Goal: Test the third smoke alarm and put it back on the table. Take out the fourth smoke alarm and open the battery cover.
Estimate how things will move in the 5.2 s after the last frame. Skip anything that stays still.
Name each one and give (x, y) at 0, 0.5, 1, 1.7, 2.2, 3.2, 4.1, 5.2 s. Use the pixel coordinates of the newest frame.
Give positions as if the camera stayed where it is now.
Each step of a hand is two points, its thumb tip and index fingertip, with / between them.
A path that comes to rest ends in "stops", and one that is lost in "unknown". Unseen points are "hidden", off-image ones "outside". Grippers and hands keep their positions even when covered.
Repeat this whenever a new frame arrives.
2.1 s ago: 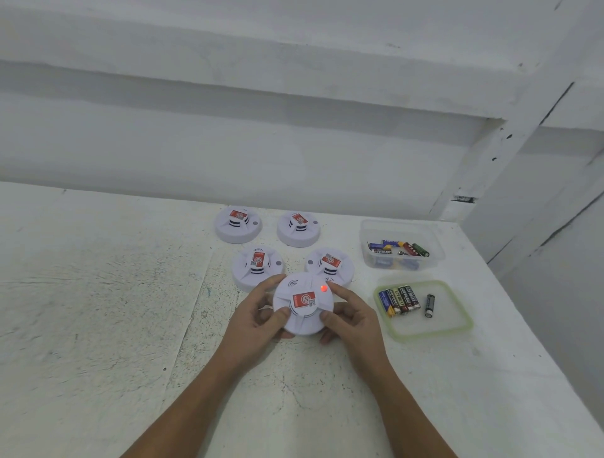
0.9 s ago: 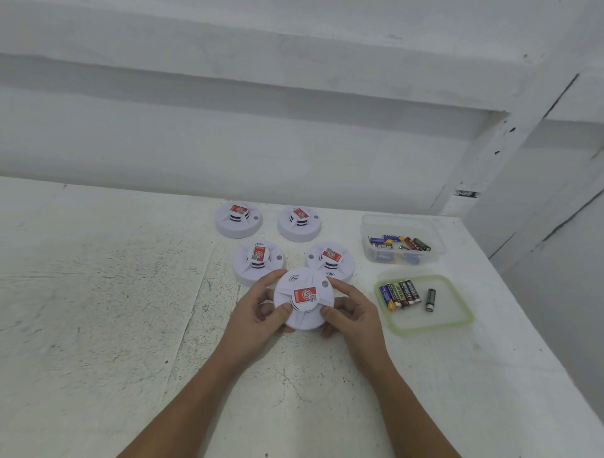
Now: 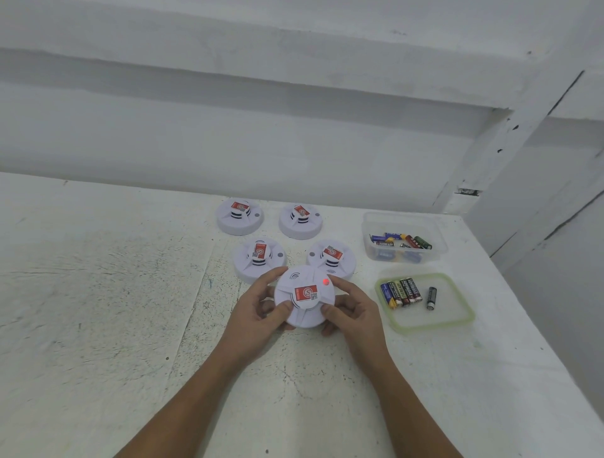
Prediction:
white round smoke alarm: (305, 297) (305, 297) (266, 281) (194, 250) stops
white round smoke alarm: (240, 215) (240, 215) (240, 215) (240, 215) (240, 215) (269, 223) (305, 322) (304, 328)
left hand: (292, 303)/(289, 271) (291, 305)/(289, 270) (244, 289)/(235, 264) (168, 245)/(165, 235) (179, 209)/(177, 212) (243, 217)/(240, 209) (296, 364)/(294, 299) (313, 369)/(308, 294)
right hand: (324, 306)/(326, 276) (323, 308)/(326, 279) (276, 293)/(285, 265) (197, 251)/(205, 244) (233, 208)/(238, 209) (282, 211)/(283, 214) (305, 339)/(304, 318) (309, 333)/(304, 319)

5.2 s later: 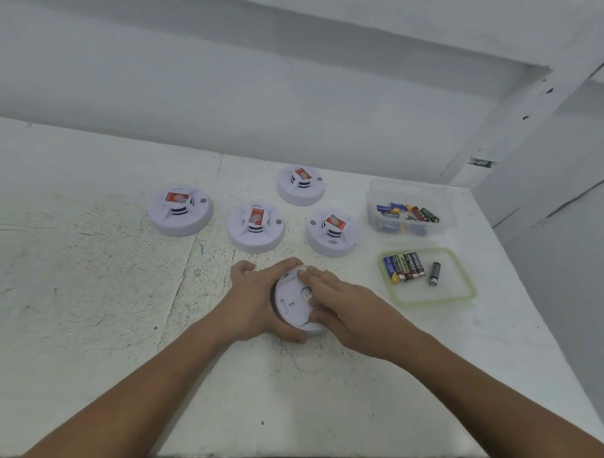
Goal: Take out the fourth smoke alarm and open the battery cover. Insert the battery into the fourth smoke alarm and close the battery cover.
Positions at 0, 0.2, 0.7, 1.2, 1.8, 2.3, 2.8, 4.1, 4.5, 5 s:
white oval battery cover plate: (306, 297) (305, 295) (308, 298) (313, 301) (352, 281) (348, 294) (359, 312) stops
blue and yellow AA battery: hidden hidden hidden hidden (319, 286) (318, 287) (317, 287) (316, 274) (396, 244) (423, 256)
left hand: (312, 345)/(309, 267) (312, 344)/(308, 265) (308, 343)/(306, 269) (310, 341)/(302, 271) (303, 336)/(295, 260) (303, 334)/(295, 254) (316, 330)/(299, 259) (314, 333)/(304, 267) (311, 331)/(297, 259) (314, 333)/(299, 258)
right hand: (309, 308)/(303, 293) (310, 307)/(299, 284) (310, 313)/(298, 288) (307, 312)/(295, 279) (349, 283)/(351, 253) (341, 319)/(354, 307) (331, 270)/(320, 270) (309, 277)/(318, 271) (407, 237)/(407, 235) (430, 260)/(432, 266)

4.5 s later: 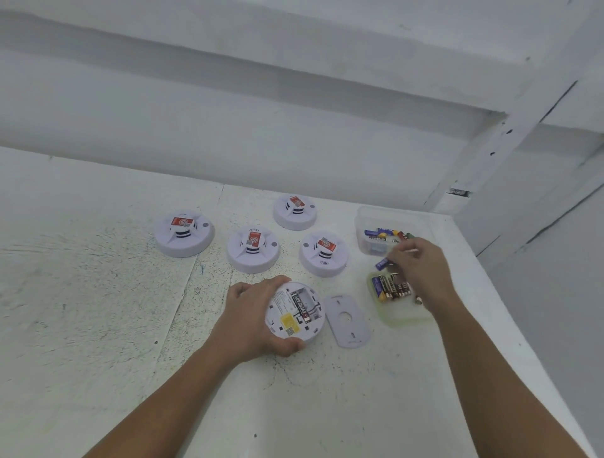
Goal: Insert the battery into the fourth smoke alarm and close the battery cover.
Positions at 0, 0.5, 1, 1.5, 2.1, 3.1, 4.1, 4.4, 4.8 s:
blue and yellow AA battery: (383, 263) (409, 275) stops
black AA battery: (300, 306) (301, 306) (302, 306) (302, 305) (299, 306) (303, 303) (416, 275) stops
right hand: (392, 255)/(392, 254) (415, 278)/(418, 284) (421, 278)/(414, 280) (328, 295)/(320, 294) (310, 310)/(312, 309) (310, 307)/(309, 310) (424, 277)/(413, 273) (424, 280)/(413, 275) (424, 270)/(414, 270)

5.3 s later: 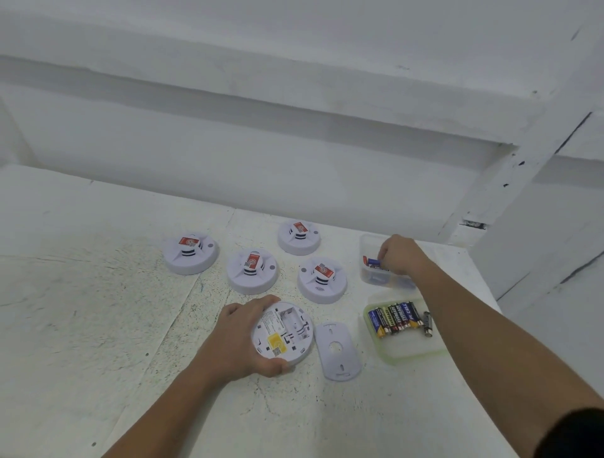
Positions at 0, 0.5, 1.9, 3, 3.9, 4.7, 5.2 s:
blue and yellow AA battery: hidden hidden hidden hidden hidden (376, 245) (321, 274)
right hand: (388, 260)/(386, 266) (380, 262)/(380, 266) (296, 332)/(286, 322) (300, 334)/(288, 328) (378, 242)/(366, 244) (384, 246)/(384, 245) (322, 271)/(321, 262)

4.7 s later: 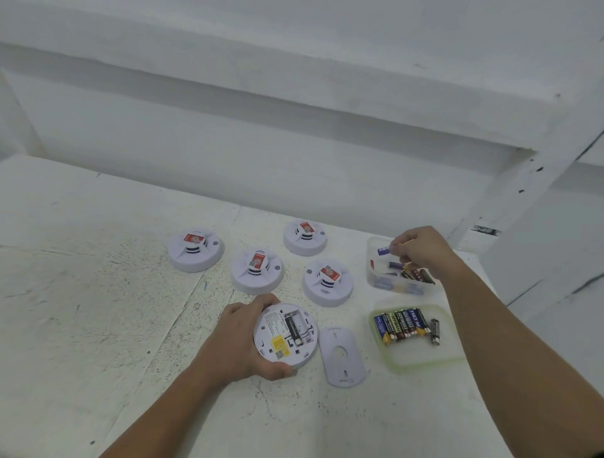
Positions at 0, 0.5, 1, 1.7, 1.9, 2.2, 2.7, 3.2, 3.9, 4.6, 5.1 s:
white oval battery cover plate: (342, 356) (342, 356) (342, 356) (342, 356) (342, 356) (342, 356) (342, 356) (329, 344) (325, 324) (279, 329) (280, 329)
blue and yellow AA battery: (386, 250) (329, 279) (301, 322) (302, 331) (301, 331) (301, 332) (302, 330) (296, 329) (299, 329) hidden hidden
left hand: (296, 373)/(284, 309) (297, 373)/(284, 307) (293, 369)/(285, 308) (294, 367)/(283, 314) (294, 366)/(283, 311) (294, 366)/(283, 306) (293, 366)/(282, 310) (290, 368)/(285, 307) (282, 385)/(281, 309) (276, 383)/(285, 315) (276, 383)/(285, 311)
right hand: (394, 252)/(394, 250) (331, 276)/(329, 266) (297, 312)/(297, 308) (293, 313)/(295, 316) (294, 316)/(296, 317) (293, 317)/(296, 315) (293, 315)/(298, 311) (315, 354)/(334, 362) (322, 337)/(329, 337) (290, 344)/(285, 341) (294, 344)/(283, 341)

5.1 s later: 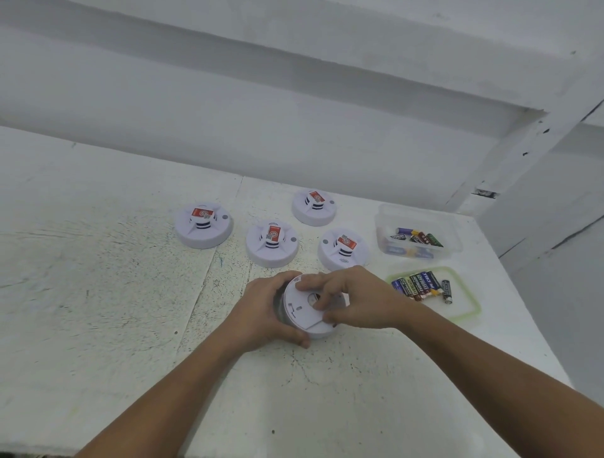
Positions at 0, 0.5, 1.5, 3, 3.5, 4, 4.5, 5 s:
white oval battery cover plate: (313, 300) (312, 300) (311, 301) (316, 302) (313, 301) (325, 289) (321, 299) (319, 298)
right hand: (325, 313)/(314, 311) (317, 315)/(296, 300) (312, 313)/(294, 300) (321, 314)/(298, 278) (329, 305)/(288, 293) (326, 316)/(301, 283) (327, 315)/(300, 301) (323, 314)/(297, 304)

